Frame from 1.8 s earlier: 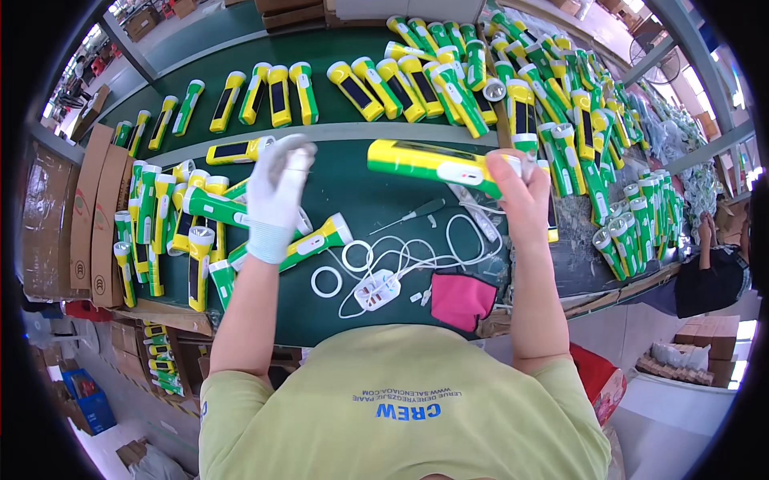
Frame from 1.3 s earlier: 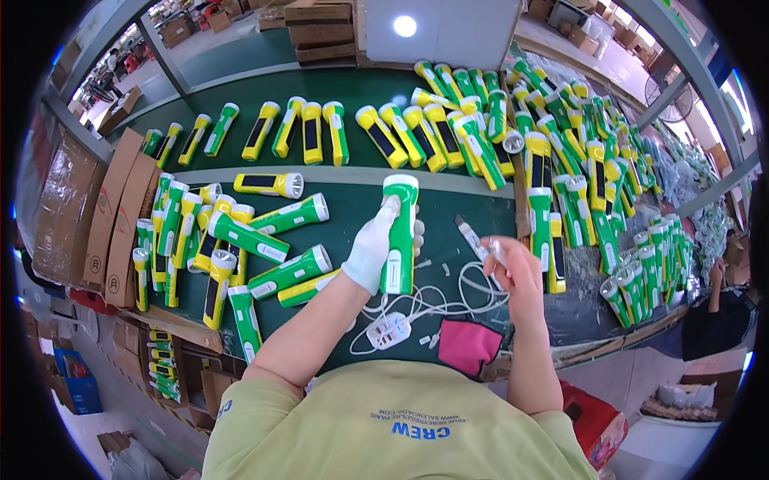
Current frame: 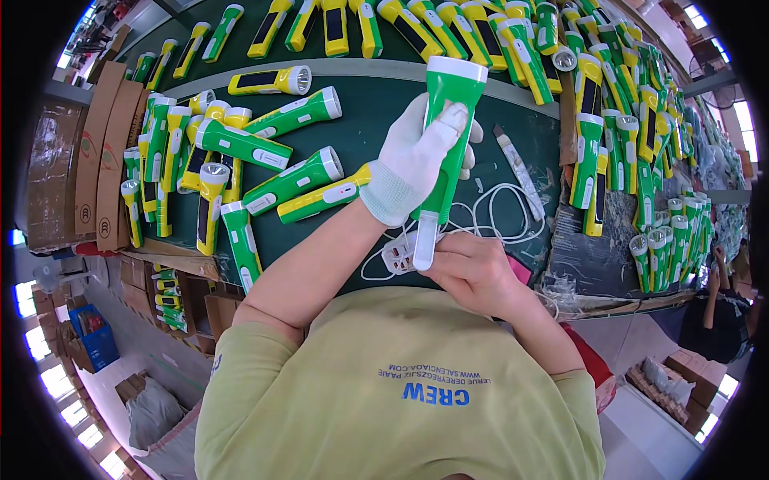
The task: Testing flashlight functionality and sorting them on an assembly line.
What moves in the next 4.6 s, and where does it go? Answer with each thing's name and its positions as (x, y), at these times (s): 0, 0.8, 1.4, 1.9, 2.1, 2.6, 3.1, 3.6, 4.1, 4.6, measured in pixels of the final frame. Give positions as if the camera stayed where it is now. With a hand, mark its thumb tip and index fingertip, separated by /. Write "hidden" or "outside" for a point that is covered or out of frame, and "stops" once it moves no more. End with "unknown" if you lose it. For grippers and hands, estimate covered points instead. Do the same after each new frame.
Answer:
green and yellow flashlight: (445, 142) (446, 184) (416, 161) (504, 225) (497, 167) (677, 149) (668, 139) (668, 139) hidden hidden
green and yellow flashlight: (335, 25) (335, 25) (335, 25) (335, 25) (335, 25) (335, 25) (335, 25) (453, 15) (577, 275) (476, 229)
white charging cable: (499, 216) (501, 222) (526, 219) (549, 236) (559, 225) (574, 209) (601, 211) (619, 251) (552, 279) (508, 259)
left hand: (458, 107)/(469, 115) (446, 136)/(473, 151) (376, 92)/(451, 134) (513, 239)/(531, 190) (514, 227)/(506, 147) (453, 162)/(446, 111) (339, 42)/(317, 38) (351, 19)/(353, 25) (486, 207)/(532, 190) (423, 198)/(440, 194)
right hand: (432, 267)/(424, 259) (501, 174)/(498, 166) (557, 164)/(557, 163) (466, 202)/(488, 164) (507, 198)/(531, 168) (666, 164)/(664, 174) (666, 153)/(665, 148) (644, 197)/(642, 204) (617, 246)/(593, 216) (529, 246)/(547, 195)

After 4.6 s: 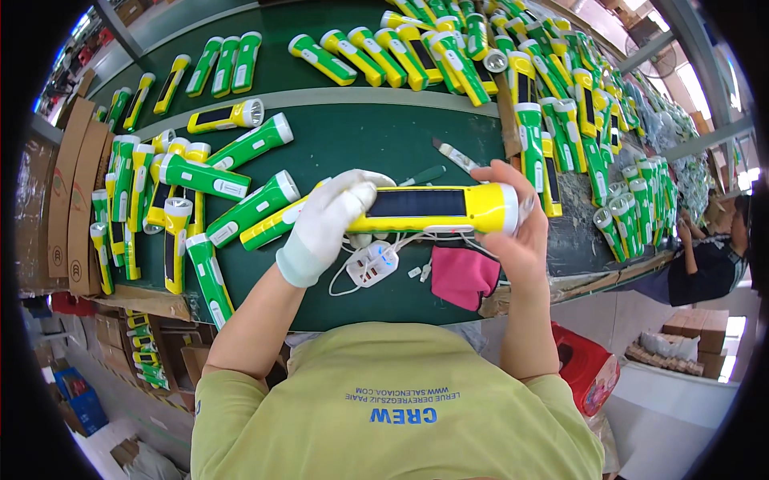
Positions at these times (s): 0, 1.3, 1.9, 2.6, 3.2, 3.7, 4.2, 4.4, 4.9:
green and yellow flashlight: (427, 209) (385, 187) (398, 190) (386, 171) (399, 222) (405, 217) (425, 187) (530, 134) hidden
green and yellow flashlight: (322, 60) (322, 60) (322, 60) (322, 60) (322, 60) (322, 60) (322, 60) (322, 60) (334, 75)
white charging cable: (469, 241) (417, 231) (435, 230) (455, 228) (448, 233) (489, 188) (485, 198) (503, 238) (507, 233)
left hand: (373, 195)/(390, 193) (390, 166)/(400, 170) (399, 164)/(410, 168) (391, 140)/(407, 141) (372, 164)/(423, 195) (405, 196)/(417, 181) (442, 196)/(431, 153) (406, 158)/(394, 122) (320, 65)/(311, 67)
right hand: (486, 223)/(492, 172) (429, 213)/(420, 201) (421, 215)/(416, 206) (395, 306)/(384, 298) (444, 199)/(435, 194) (439, 206)/(434, 198) (434, 243)/(449, 206) (536, 177)/(544, 173) (621, 149)/(620, 158)

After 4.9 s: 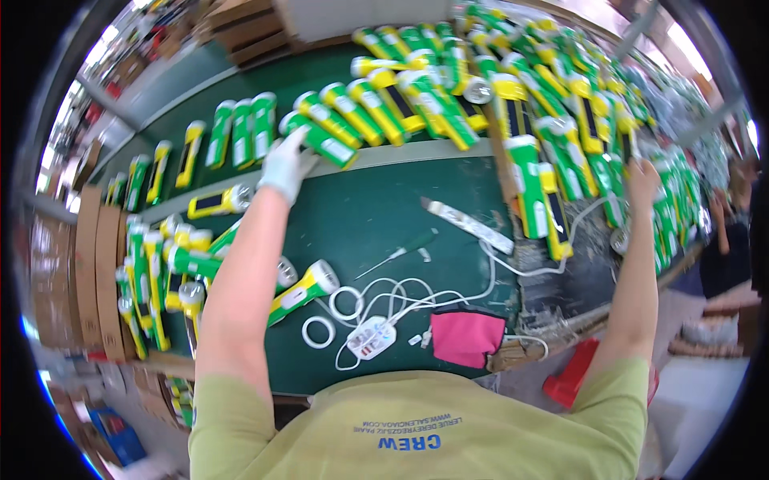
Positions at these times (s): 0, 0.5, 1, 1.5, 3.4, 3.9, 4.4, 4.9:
green and yellow flashlight: (318, 139) (354, 203) (410, 261) (354, 275) (358, 325) (327, 298) (402, 300) (407, 302)
white charging cable: (523, 270) (483, 304) (452, 313) (445, 302) (459, 287) (447, 292) (441, 301) (440, 296)
left hand: (301, 133)/(297, 133) (358, 165)/(379, 169) (247, 247)/(242, 237) (342, 236)/(376, 236) (368, 310)/(384, 280) (299, 257)/(338, 259) (411, 282)/(354, 204) (311, 243)/(373, 216)
right hand: (633, 158)/(633, 168) (522, 247)/(527, 242) (458, 281)/(468, 241) (454, 314)/(460, 280) (411, 316)/(407, 312) (445, 306)/(463, 295) (461, 320)/(408, 340) (454, 315)/(404, 347)

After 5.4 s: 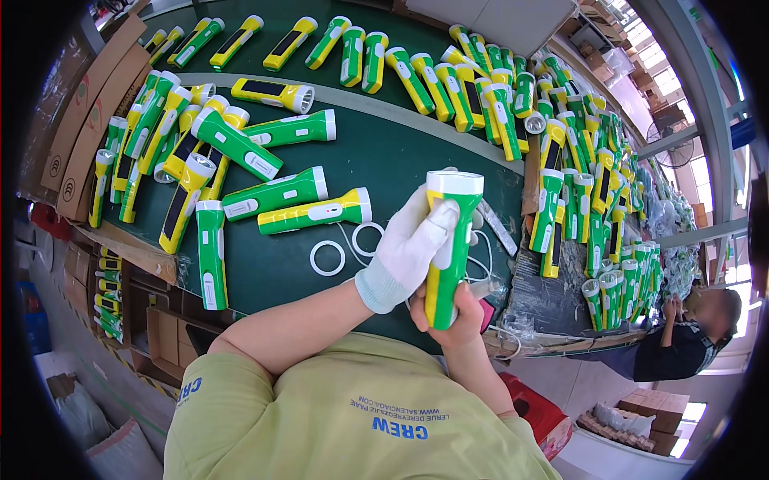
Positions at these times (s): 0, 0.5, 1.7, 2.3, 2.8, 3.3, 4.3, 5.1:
green and yellow flashlight: (448, 248) (448, 234) (275, 176) (100, 239) (109, 326) (137, 342) (105, 290) (104, 299)
white charging cable: (481, 258) (483, 255) (483, 298) (373, 276) (246, 287) (157, 258) (164, 249) (177, 226)
left hand: (446, 209)/(458, 179) (454, 253)/(458, 203) (257, 157)/(290, 130) (62, 252)/(69, 226) (103, 319)/(105, 315) (135, 341)/(138, 335) (106, 308)/(111, 302) (147, 263)/(146, 257)
right hand: (471, 285)/(418, 282) (464, 262)/(422, 253) (658, 440)/outside (375, 286)/(374, 276) (236, 281)/(227, 269) (161, 261)/(139, 241) (172, 276)/(149, 247) (172, 275)/(146, 239)

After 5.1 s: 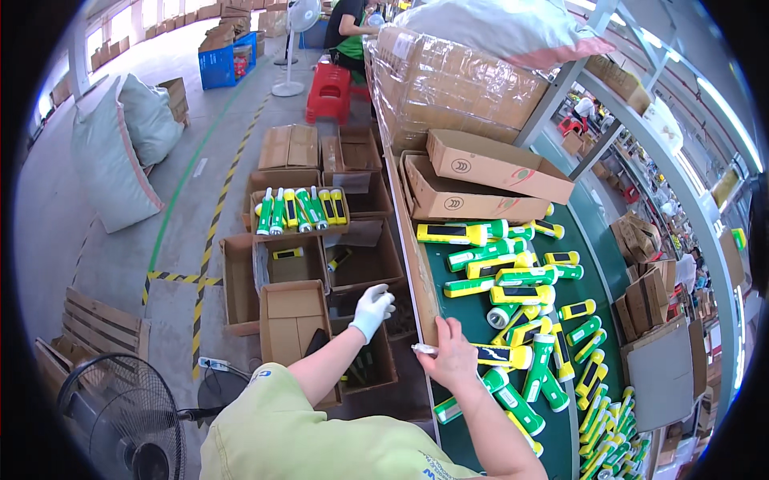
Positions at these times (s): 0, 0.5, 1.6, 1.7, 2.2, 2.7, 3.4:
white charging cable: (475, 353) (554, 416) hidden hidden hidden hidden hidden
left hand: (389, 294)/(386, 285) (451, 312)/(458, 301) unknown
right hand: (424, 353)/(445, 319) (542, 416)/(572, 390) outside outside outside outside outside

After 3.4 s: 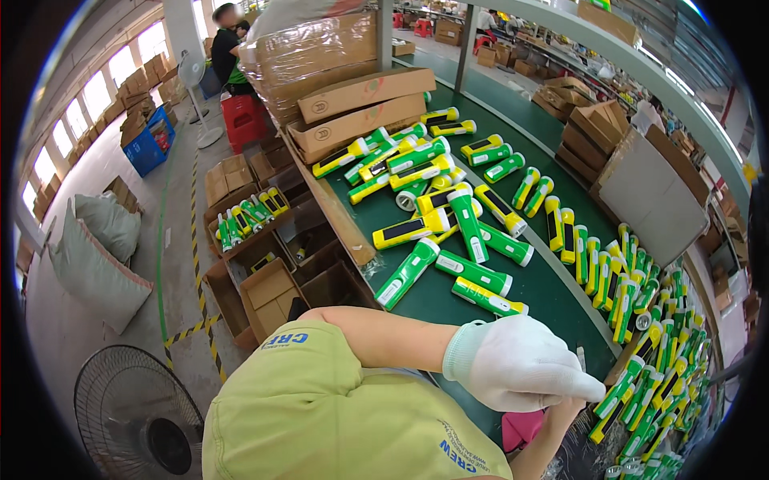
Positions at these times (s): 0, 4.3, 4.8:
white charging cable: hidden (640, 349) (616, 378)
left hand: (555, 392)/(586, 396) (526, 240)/(595, 297) (564, 299)/(570, 296)

